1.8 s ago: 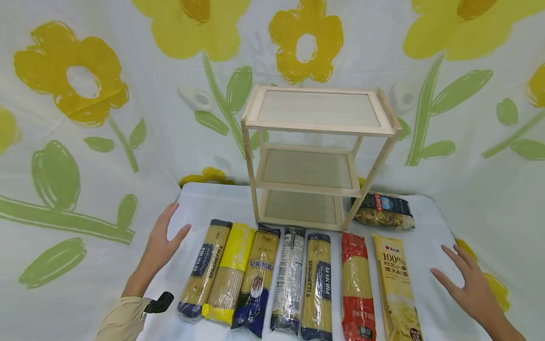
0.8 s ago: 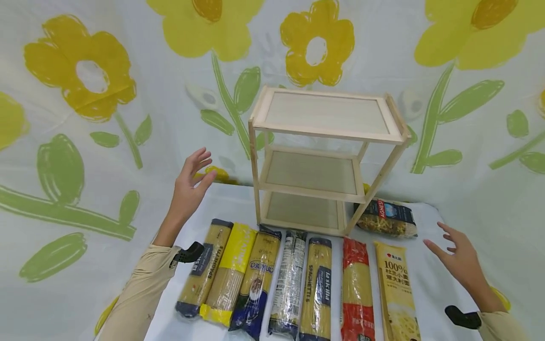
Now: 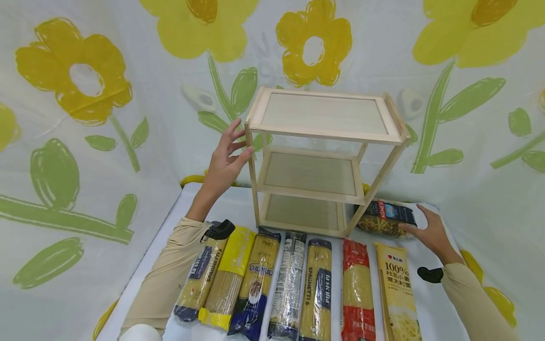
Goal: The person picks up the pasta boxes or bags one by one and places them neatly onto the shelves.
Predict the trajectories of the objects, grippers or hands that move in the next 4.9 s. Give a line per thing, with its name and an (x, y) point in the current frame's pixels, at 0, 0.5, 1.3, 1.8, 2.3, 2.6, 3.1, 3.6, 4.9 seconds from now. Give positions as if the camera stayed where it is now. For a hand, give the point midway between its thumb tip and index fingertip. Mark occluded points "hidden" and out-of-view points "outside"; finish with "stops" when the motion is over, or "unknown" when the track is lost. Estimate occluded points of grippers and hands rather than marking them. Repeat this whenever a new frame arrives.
dark blue Agnesi pasta bag: (386, 217) (385, 217) (383, 216) (383, 215) (378, 219) (377, 219) (380, 219) (393, 209) (441, 178)
left hand: (244, 135) (254, 147) stops
right hand: (410, 215) (398, 216) (395, 219) (396, 218) (391, 224) (388, 223) (389, 221) (406, 213) (464, 176)

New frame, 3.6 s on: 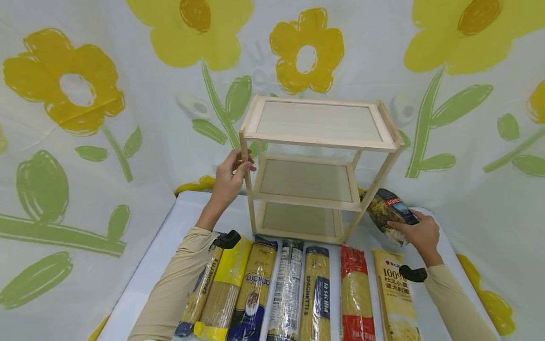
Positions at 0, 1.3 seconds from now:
dark blue Agnesi pasta bag: (388, 214) (435, 183)
right hand: (402, 218) (457, 180)

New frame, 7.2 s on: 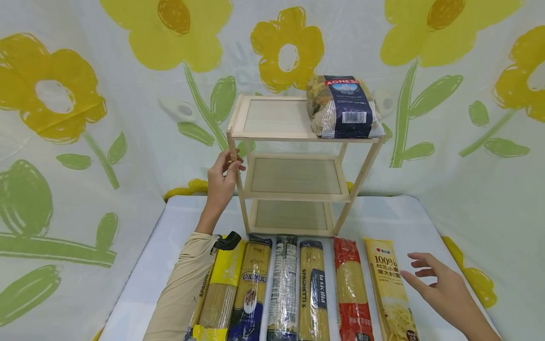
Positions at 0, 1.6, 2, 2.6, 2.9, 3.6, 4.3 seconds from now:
pale yellow 100% pasta pack: (390, 289) (390, 286) (396, 281) (414, 256) (416, 250) (433, 217) (441, 158)
right hand: (403, 265) (397, 320) (405, 310) (428, 281) (433, 275) (455, 238) (468, 173)

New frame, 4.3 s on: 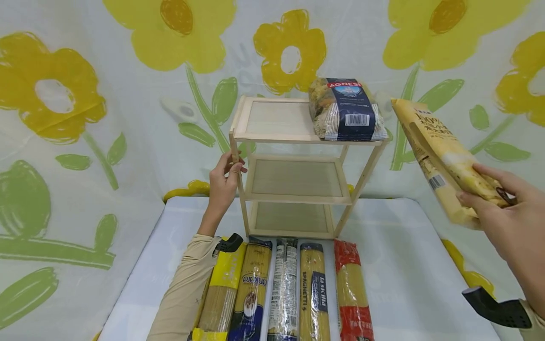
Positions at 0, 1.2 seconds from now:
pale yellow 100% pasta pack: (446, 161) (363, 78)
right hand: (471, 177) (387, 87)

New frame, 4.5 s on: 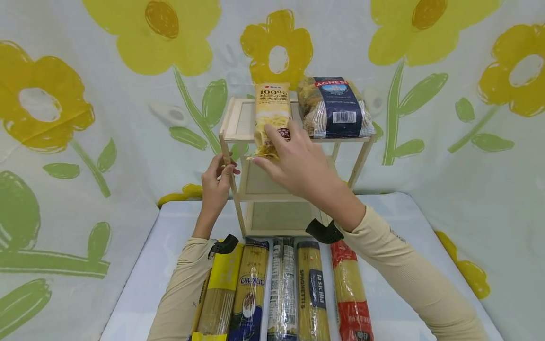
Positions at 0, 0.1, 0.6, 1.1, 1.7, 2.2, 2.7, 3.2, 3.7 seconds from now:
right hand: (257, 143) (259, 146) (277, 168) (300, 192) (323, 217) (331, 241) (342, 263) (352, 291) (347, 319)

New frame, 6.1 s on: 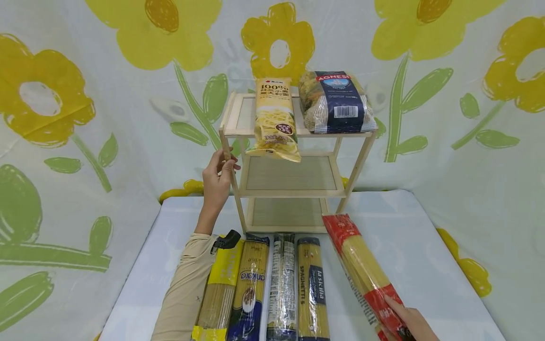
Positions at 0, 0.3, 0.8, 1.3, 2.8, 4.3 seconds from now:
red spaghetti pack: (366, 276) (362, 267) (356, 241) (346, 202) (327, 171) (328, 175)
right hand: (379, 313) (377, 306) (375, 275) (361, 230) (327, 191) (332, 207)

